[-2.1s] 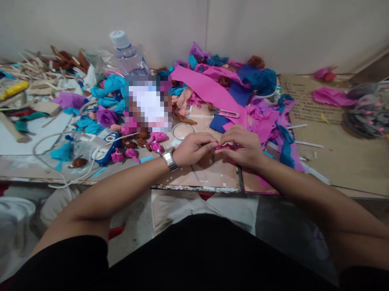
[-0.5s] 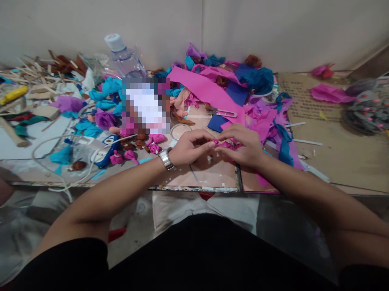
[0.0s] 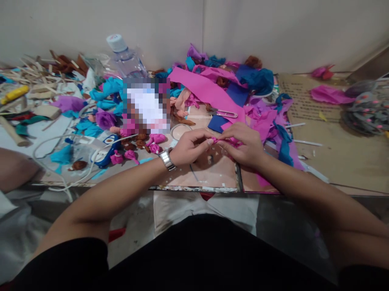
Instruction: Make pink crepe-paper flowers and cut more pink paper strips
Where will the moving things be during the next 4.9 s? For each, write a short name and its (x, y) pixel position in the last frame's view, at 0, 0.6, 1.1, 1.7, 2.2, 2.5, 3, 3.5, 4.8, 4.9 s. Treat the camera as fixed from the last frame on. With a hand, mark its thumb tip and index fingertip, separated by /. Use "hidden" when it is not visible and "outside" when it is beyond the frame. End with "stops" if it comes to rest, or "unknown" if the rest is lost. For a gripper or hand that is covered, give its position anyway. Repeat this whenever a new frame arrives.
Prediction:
left hand: (216, 142)/(217, 143) (216, 147)/(218, 145) (219, 146)/(219, 144) (218, 143)/(222, 142) (217, 143)/(223, 143) (217, 145)/(217, 153) (218, 146)/(214, 154) (215, 141)/(219, 144) (219, 144)/(218, 141) (218, 143)/(218, 141)
right hand: (218, 144)/(218, 142) (218, 144)/(216, 141) (218, 144)/(214, 143) (217, 143)/(218, 142) (215, 145)/(219, 144) (214, 149)/(212, 140) (214, 151)/(213, 143) (215, 144)/(215, 143) stops

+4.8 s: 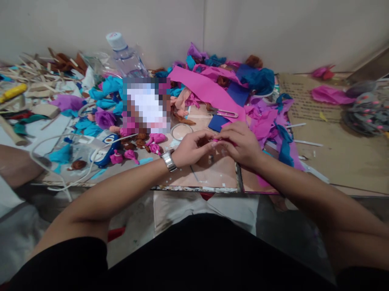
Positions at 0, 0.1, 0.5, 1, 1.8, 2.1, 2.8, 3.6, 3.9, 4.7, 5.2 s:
left hand: (219, 144)/(219, 141) (219, 143)/(218, 141) (217, 140)/(219, 137) (217, 146)/(225, 134) (216, 138)/(215, 133) (215, 139)/(213, 134) (217, 144)/(217, 137) stops
right hand: (217, 142)/(214, 139) (216, 143)/(215, 139) (217, 142)/(218, 140) (217, 142)/(218, 139) (215, 144)/(214, 137) (216, 142)/(215, 138) (217, 141)/(220, 141) (219, 141)/(220, 139) (218, 141)/(222, 140) (218, 141)/(218, 139) (217, 142)/(217, 139)

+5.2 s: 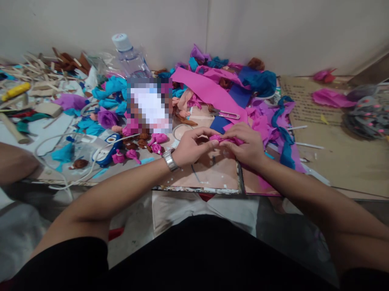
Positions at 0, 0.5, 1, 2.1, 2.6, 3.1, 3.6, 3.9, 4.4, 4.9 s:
left hand: (220, 142)/(219, 137) (219, 142)/(219, 135) (219, 143)/(220, 136) (219, 141)/(216, 136) (218, 142)/(217, 137) (219, 142)/(216, 138) (218, 143)/(216, 136) (218, 146)/(220, 139) (213, 135)/(212, 131) (203, 124)/(200, 121)

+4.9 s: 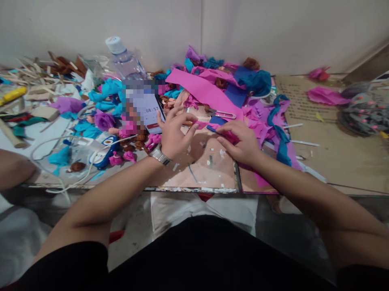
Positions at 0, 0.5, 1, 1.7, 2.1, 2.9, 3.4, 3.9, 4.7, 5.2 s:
small pink crepe-paper flower: (218, 134) (215, 136) (212, 138) (212, 140) (212, 139) (215, 141) (213, 140) (212, 139) (215, 140) (212, 137)
left hand: (199, 124)/(196, 122) (211, 138)/(210, 131) (217, 144)/(212, 134) (218, 147)/(210, 137) (217, 143)/(211, 137) (218, 145)/(214, 140) (215, 139)/(213, 137) (218, 145)/(218, 139) (217, 145)/(223, 139) (214, 137)/(213, 134)
right hand: (218, 139)/(217, 134) (214, 142)/(215, 133) (215, 141)/(217, 141) (216, 141)/(218, 143) (213, 144)/(217, 144) (212, 147)/(218, 143) (216, 141)/(217, 141) (214, 143)/(218, 145) (213, 146)/(219, 143) (214, 143)/(215, 140)

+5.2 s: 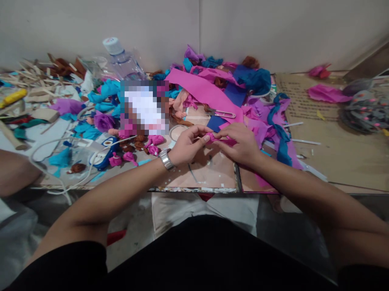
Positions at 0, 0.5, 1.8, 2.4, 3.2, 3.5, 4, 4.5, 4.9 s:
left hand: (213, 137)/(212, 133) (215, 142)/(214, 134) (213, 139)/(212, 131) (214, 140)/(213, 135) (214, 140)/(215, 136) (213, 139)/(219, 137) (210, 138)/(213, 134) (212, 146)/(216, 140) (213, 143)/(216, 137)

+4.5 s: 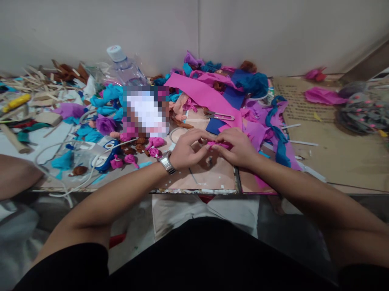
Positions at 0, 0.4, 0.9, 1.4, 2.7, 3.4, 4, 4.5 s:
left hand: (212, 148)/(215, 142) (213, 145)/(215, 139) (212, 141)/(212, 136) (213, 142)/(212, 135) (211, 146)/(217, 137) (211, 143)/(213, 137) (212, 146)/(213, 133) (214, 152)/(215, 128)
right hand: (211, 147)/(215, 146) (212, 146)/(215, 144) (213, 145)/(213, 141) (214, 143)/(215, 142) (211, 145)/(216, 144) (212, 145)/(214, 138) (214, 144)/(214, 143) (212, 148)/(206, 141)

